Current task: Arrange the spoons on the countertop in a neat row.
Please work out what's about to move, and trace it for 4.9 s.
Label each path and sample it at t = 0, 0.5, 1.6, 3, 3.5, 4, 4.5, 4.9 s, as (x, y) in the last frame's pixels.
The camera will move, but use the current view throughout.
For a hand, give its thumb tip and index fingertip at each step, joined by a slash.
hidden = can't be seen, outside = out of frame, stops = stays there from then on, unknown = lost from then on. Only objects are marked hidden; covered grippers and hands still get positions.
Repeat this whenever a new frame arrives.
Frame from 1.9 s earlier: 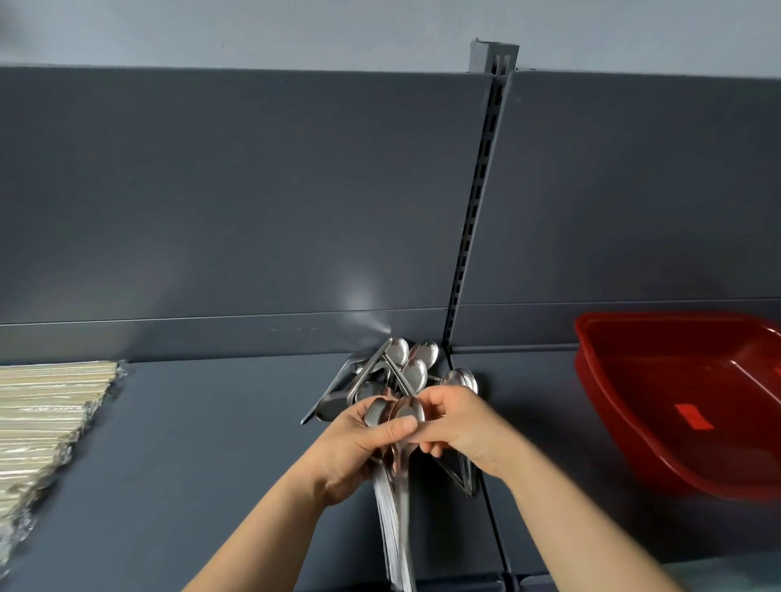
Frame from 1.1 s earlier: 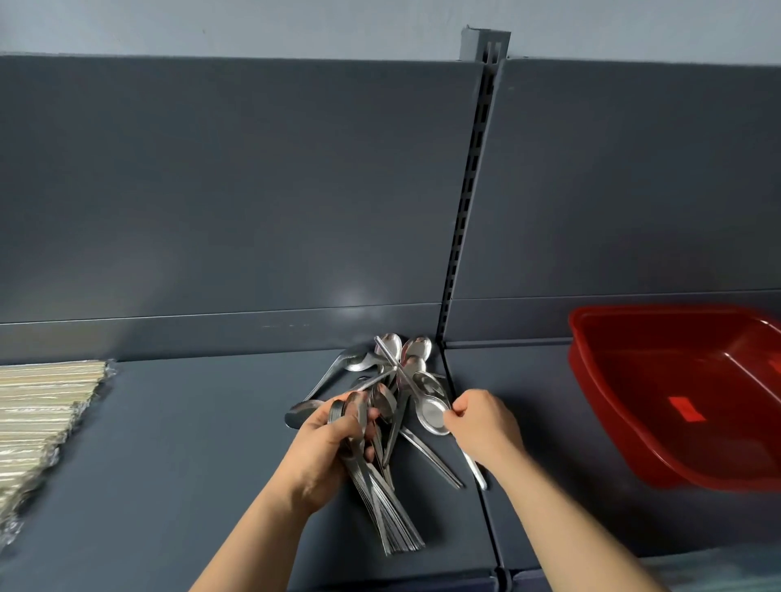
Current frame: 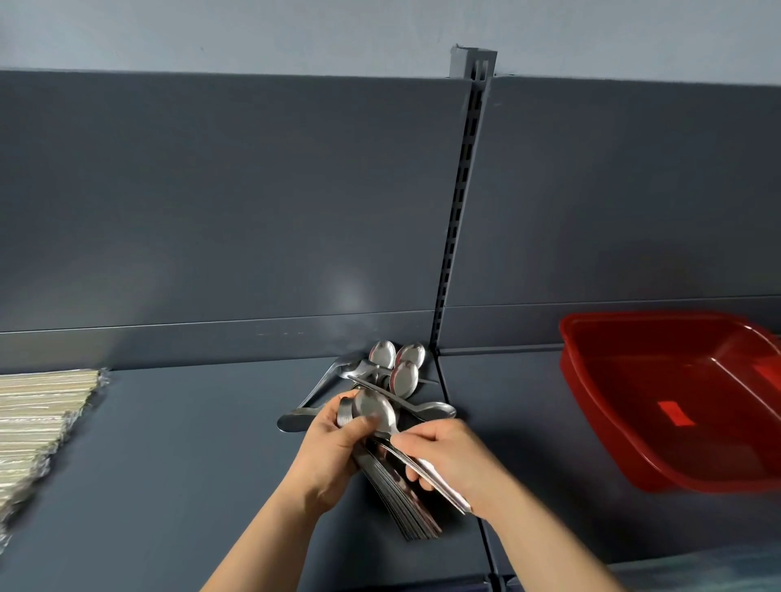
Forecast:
stack of steel spoons: (382, 474) (348, 474) (315, 487) (316, 467) (276, 465) (310, 438) (327, 433) (329, 431)
steel spoon: (405, 449) (357, 458) hidden hidden hidden hidden hidden hidden
steel spoon: (405, 403) (406, 388) (236, 429) hidden hidden hidden hidden hidden
steel spoon: (400, 397) (400, 397) (400, 397) (335, 458) hidden hidden hidden hidden
steel spoon: hidden hidden (333, 346) (333, 346) (333, 346) (333, 346) (368, 356) (339, 360)
left hand: (382, 420)/(380, 402) (332, 429)/(339, 402) (322, 437)/(326, 410) (314, 413)/(318, 396) (265, 408)/(263, 401) (304, 379)/(296, 379) (319, 369)/(319, 365) (324, 361)/(327, 367)
right hand: (390, 436)/(386, 451) (461, 397)/(453, 397) (383, 428)/(399, 420) (356, 431)/(341, 440) (367, 377)/(358, 380) (352, 426)/(340, 425) (395, 384)/(391, 381) (391, 403)/(367, 393)

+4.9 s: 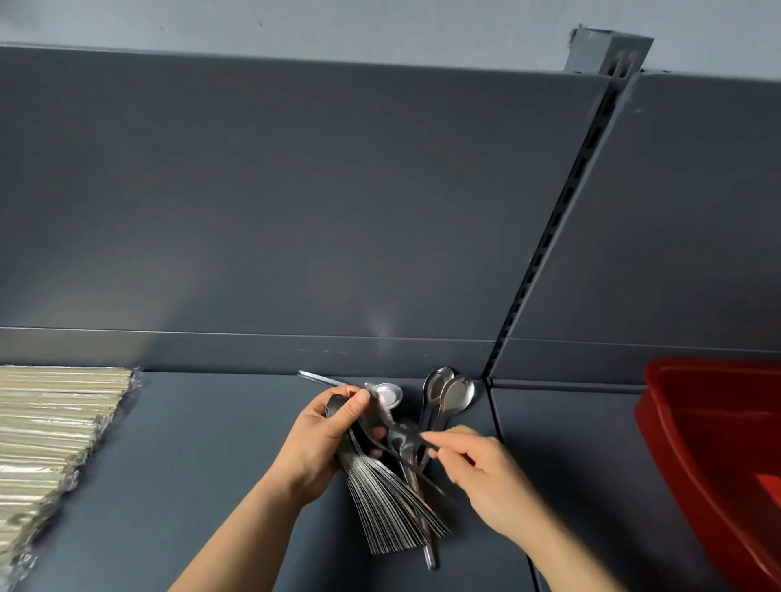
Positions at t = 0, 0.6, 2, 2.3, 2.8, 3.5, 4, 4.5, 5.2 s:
stack of steel spoons: (372, 478) (343, 510) (334, 526) (335, 494) (327, 480) (351, 503) (345, 501) (344, 510) (309, 484)
steel spoon: (405, 433) (354, 505) hidden hidden hidden hidden hidden hidden hidden
steel spoon: (414, 478) (413, 480) (360, 510) hidden hidden hidden hidden hidden hidden
steel spoon: (445, 413) (445, 413) (445, 413) (445, 413) (446, 421) (369, 467) (357, 491) hidden hidden
left hand: (370, 397)/(372, 399) (331, 429)/(337, 413) (348, 473)/(346, 430) (337, 430)/(338, 407) (325, 413)/(328, 396) (367, 425)/(371, 411) (356, 448)/(349, 416) (350, 472)/(347, 411) (297, 417)/(302, 401)
right hand: (441, 449)/(416, 436) (405, 497)/(427, 498) (349, 528)/(339, 509) (440, 425)/(450, 415) (452, 395)/(450, 391) (366, 430)/(368, 422) (353, 467)/(358, 439) (349, 504)/(363, 494) (391, 403)/(402, 401)

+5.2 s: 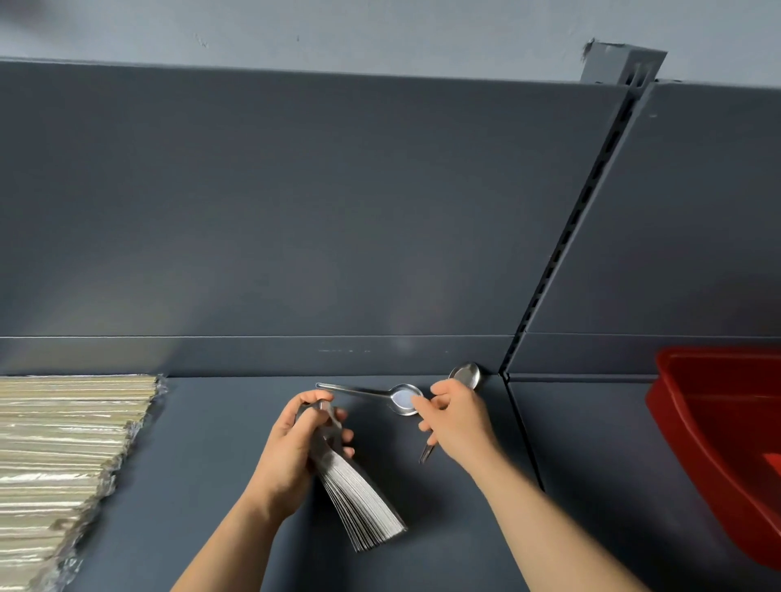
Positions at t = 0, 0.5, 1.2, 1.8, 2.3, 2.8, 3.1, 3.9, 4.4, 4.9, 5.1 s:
stack of steel spoons: (345, 478) (354, 459) (377, 484) (384, 499) (410, 512) (428, 565) (431, 571) (439, 565) stops
steel spoon: (379, 394) (456, 415) (428, 464) (396, 484) hidden hidden hidden hidden hidden hidden hidden
steel spoon: (451, 400) (446, 407) (426, 460) (394, 486) hidden hidden hidden hidden hidden hidden hidden
left hand: (329, 415)/(334, 399) (340, 395)/(346, 383) (389, 408)/(387, 401) (391, 441)/(390, 418) (431, 472)/(425, 426) (446, 510)/(444, 471) (459, 510)/(444, 471) (425, 498)/(413, 453) (389, 481)/(394, 449) (398, 490)/(401, 445) (396, 491)/(390, 446)
right hand: (417, 399)/(427, 397) (477, 371)/(470, 372) (421, 407)/(426, 398) (395, 444)/(406, 426) (402, 518)/(402, 508) (420, 567)/(477, 558) (422, 570)/(456, 551) (448, 542)/(447, 517) (452, 542)/(450, 518) (460, 545)/(457, 526) (466, 543)/(462, 524)

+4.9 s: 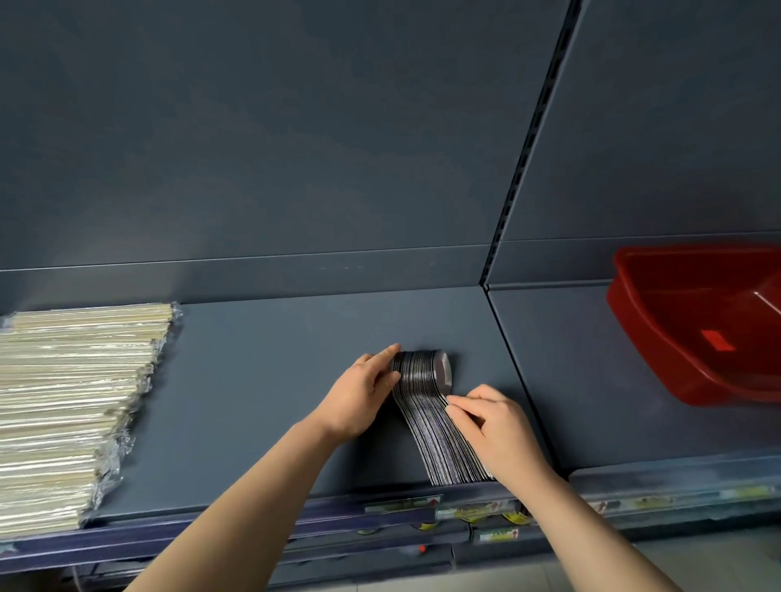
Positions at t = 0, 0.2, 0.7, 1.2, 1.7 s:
left hand: (395, 370)/(395, 339) (394, 371)/(387, 341) (386, 367)/(383, 351) (380, 362)/(371, 382) (377, 361)/(370, 382)

